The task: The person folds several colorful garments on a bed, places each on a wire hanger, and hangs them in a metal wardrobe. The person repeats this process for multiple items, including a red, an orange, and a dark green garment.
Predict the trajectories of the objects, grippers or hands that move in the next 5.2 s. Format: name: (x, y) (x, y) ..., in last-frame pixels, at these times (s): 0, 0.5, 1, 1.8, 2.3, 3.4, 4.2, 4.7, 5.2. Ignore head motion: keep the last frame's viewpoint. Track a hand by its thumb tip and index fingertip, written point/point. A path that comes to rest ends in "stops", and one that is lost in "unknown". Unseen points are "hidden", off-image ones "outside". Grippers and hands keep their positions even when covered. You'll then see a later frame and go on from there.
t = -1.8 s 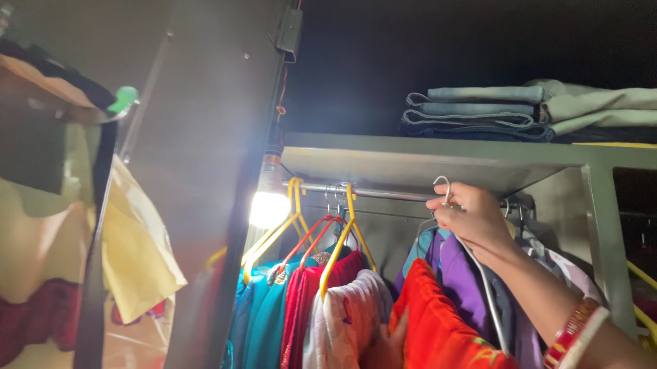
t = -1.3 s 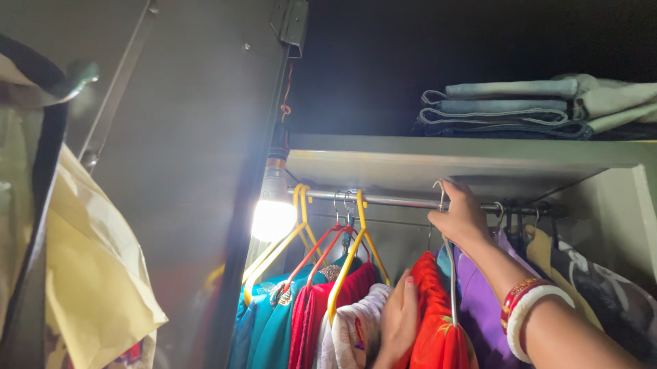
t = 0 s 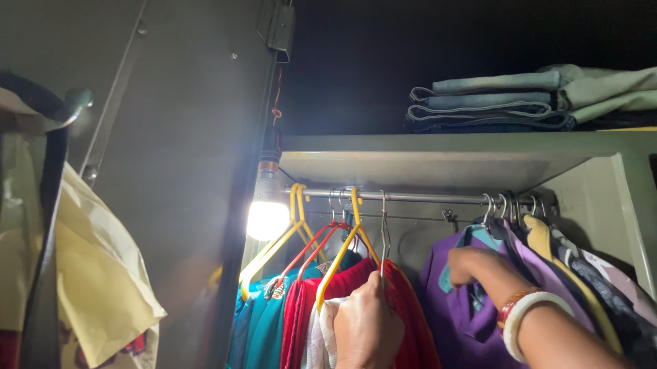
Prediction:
red garment on wire hanger: (407, 313) (404, 319) (401, 324) (392, 333) (411, 334) outside outside outside hidden
purple jacket with teal collar: (467, 307) (490, 307) stops
left hand: (381, 306)/(381, 295) (390, 304)/(387, 293) (412, 332)/(385, 265) outside/(358, 318) outside/(400, 302) unknown
right hand: (462, 278)/(463, 271) (368, 271)/(372, 271) (392, 268)/(381, 271) (424, 317)/(386, 320) (479, 325)/(423, 313) unknown

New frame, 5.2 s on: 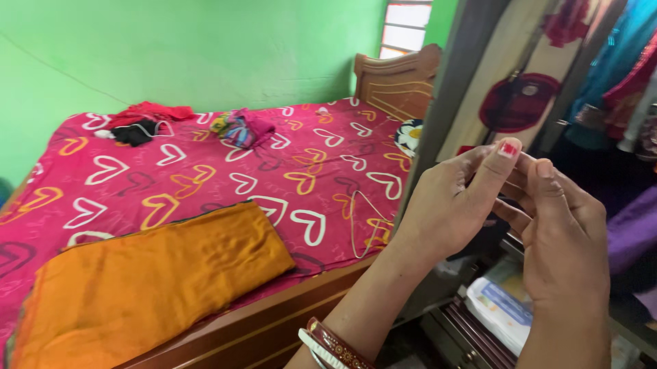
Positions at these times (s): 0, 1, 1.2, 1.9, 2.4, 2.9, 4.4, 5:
orange folded sari: (149, 287) (149, 287) (149, 287) (149, 287) (149, 287) (149, 287) (149, 287) (164, 311)
pale wire hanger: (370, 223) (370, 223) (370, 223) (370, 223) (370, 223) (351, 215) (201, 193) (162, 251)
left hand: (507, 146)/(513, 159) (271, 105)/(295, 117) (271, 113)/(293, 127) (321, 160)/(330, 170) (318, 168)/(323, 178) (297, 172)/(303, 183) (222, 205)/(209, 194) (145, 257)/(151, 258)
right hand: (542, 164)/(506, 157) (304, 121)/(301, 122) (304, 130)/(303, 133) (352, 200)/(358, 203) (360, 225)/(381, 225) (355, 228)/(362, 229) (218, 197)/(215, 192) (254, 240)/(271, 224)

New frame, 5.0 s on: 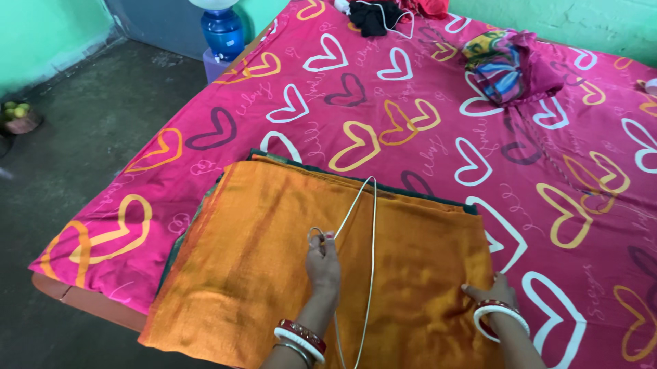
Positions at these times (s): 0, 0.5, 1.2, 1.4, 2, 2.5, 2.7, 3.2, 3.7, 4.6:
orange folded sari: (313, 272) (292, 263) (272, 259) (273, 258) (280, 258) (283, 258) (283, 261) (285, 257) (274, 257) (262, 253)
pale wire hanger: (352, 251) (343, 255) (356, 231) (367, 242) (377, 233) (421, 259) (421, 265) (421, 269) (396, 260) (396, 260)
left hand: (329, 237)/(333, 237) (324, 254)/(320, 251) (355, 265)/(359, 243) (355, 265)/(362, 255) (336, 260)/(345, 231) (333, 267)/(329, 221) (338, 265)/(330, 219) (319, 261)/(299, 214) (329, 270)/(317, 225) (216, 248)/(202, 211)
right hand: (461, 287)/(497, 275) (408, 245)/(425, 232) (377, 235)/(353, 247) (394, 230)/(375, 236) (375, 236)/(378, 214) (434, 249)/(425, 272) (417, 275)/(416, 289) (447, 273)/(442, 317) (327, 211)/(356, 198) (249, 195)/(259, 184)

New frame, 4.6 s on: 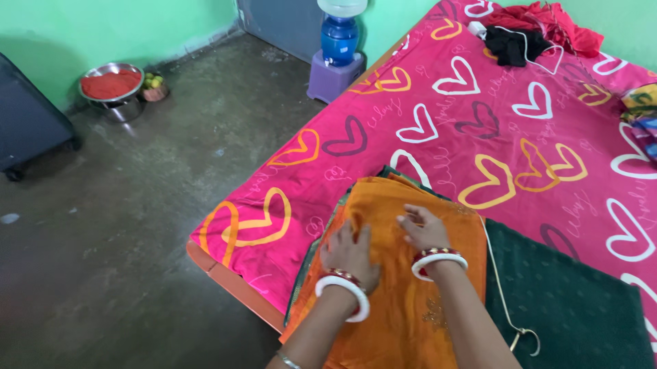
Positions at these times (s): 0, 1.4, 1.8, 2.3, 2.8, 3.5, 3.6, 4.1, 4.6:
orange folded sari: (390, 277) (390, 285) (384, 290) (382, 288) (382, 288) (399, 280) (393, 273) (516, 262) hidden
pale wire hanger: (505, 320) (519, 316) (523, 328) (515, 326) (534, 321) (614, 260) (625, 250) outside hidden
left hand: (378, 270)/(365, 226) (449, 297)/(434, 259) (448, 300)/(435, 261) (496, 315)/(480, 303) outside/(542, 329) (654, 310)/(607, 289) outside/(607, 276) outside unknown
right hand: (402, 219)/(408, 208) (526, 321)/(529, 304) (568, 328)/(554, 312) (554, 365)/(552, 346) outside/(583, 359) (576, 319)/(570, 302) (599, 290)/(612, 257) outside unknown

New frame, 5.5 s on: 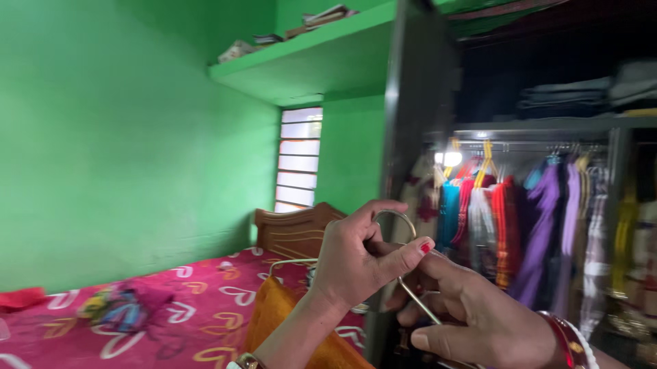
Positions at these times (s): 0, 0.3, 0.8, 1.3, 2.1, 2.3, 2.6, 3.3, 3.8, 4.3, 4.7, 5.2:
red garment on wire hanger: (504, 228) (504, 228) (504, 228) (504, 228) (504, 228) (504, 228) (504, 228) (497, 202) (501, 194) (506, 192) stops
orange folded sari: (293, 333) (511, 352) outside (623, 286) (563, 224) (568, 217) (569, 214) (545, 200) (524, 196) (522, 192) (519, 189) (514, 188)
pale wire hanger: (395, 272) (578, 296) outside outside (603, 187) (600, 184) (601, 181) (583, 158) (549, 169) (540, 167) (537, 166) (531, 160)
white floral garment on yellow hanger: (480, 220) (480, 220) (480, 220) (480, 220) (480, 220) (480, 220) (480, 220) (463, 216) (473, 211) (477, 193) (477, 195) hidden
left hand: (424, 249)/(404, 215) (633, 271)/(582, 206) outside (635, 210)/(627, 202) (558, 198)/(549, 193) (558, 194)/(546, 189) (552, 192)/(536, 186) (509, 225)/(497, 217) (513, 212)/(510, 207) (497, 185)/(496, 161) (494, 188)/(494, 166) (491, 186)/(494, 167)
right hand: (420, 344)/(393, 265) outside/(561, 263) outside outside (614, 196)/(609, 174) (615, 196)/(602, 172) (616, 193)/(607, 171) (602, 165)/(591, 144) (550, 168)/(548, 156) (537, 164)/(537, 152) (535, 159)/(539, 142) (534, 150)/(537, 132)

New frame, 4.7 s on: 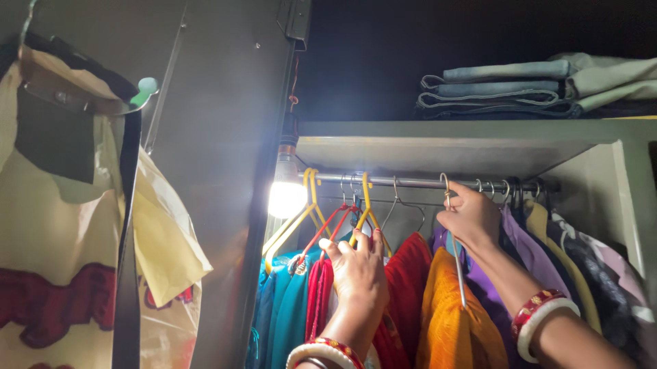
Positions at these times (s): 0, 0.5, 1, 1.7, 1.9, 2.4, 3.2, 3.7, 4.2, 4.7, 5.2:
red garment on wire hanger: (408, 297) (402, 300) (402, 300) (402, 300) (402, 300) (406, 314) outside outside outside outside outside
orange folded sari: (457, 318) (439, 309) (445, 311) (456, 329) (464, 336) (471, 350) (469, 360) (465, 362) (464, 362) outside outside
pale wire hanger: (452, 231) (436, 218) (443, 225) (448, 234) (455, 232) (462, 239) (459, 237) (458, 237) (455, 236) (470, 242) (467, 234)
white floral garment on yellow hanger: (335, 302) hidden hidden (370, 367) (344, 355) (344, 355) (344, 355) (344, 355) (344, 355) outside (383, 357)
left hand: (373, 278)/(372, 228) (367, 271)/(371, 230) (368, 287)/(371, 236) (382, 299)/(376, 238) (384, 328)/(392, 270) outside/(396, 306) outside/(379, 284) outside/(361, 294) outside/(390, 305) outside/(432, 333) (443, 310)/(412, 286)
right hand: (444, 215)/(446, 183) (438, 200)/(439, 167) (439, 212)/(440, 175) (434, 241)/(448, 201) (442, 247)/(445, 211) (468, 263)/(450, 239) (457, 320)/(476, 258) (474, 351)/(502, 284) (461, 354)/(481, 314) (456, 345)/(514, 286) (455, 324)/(454, 271)

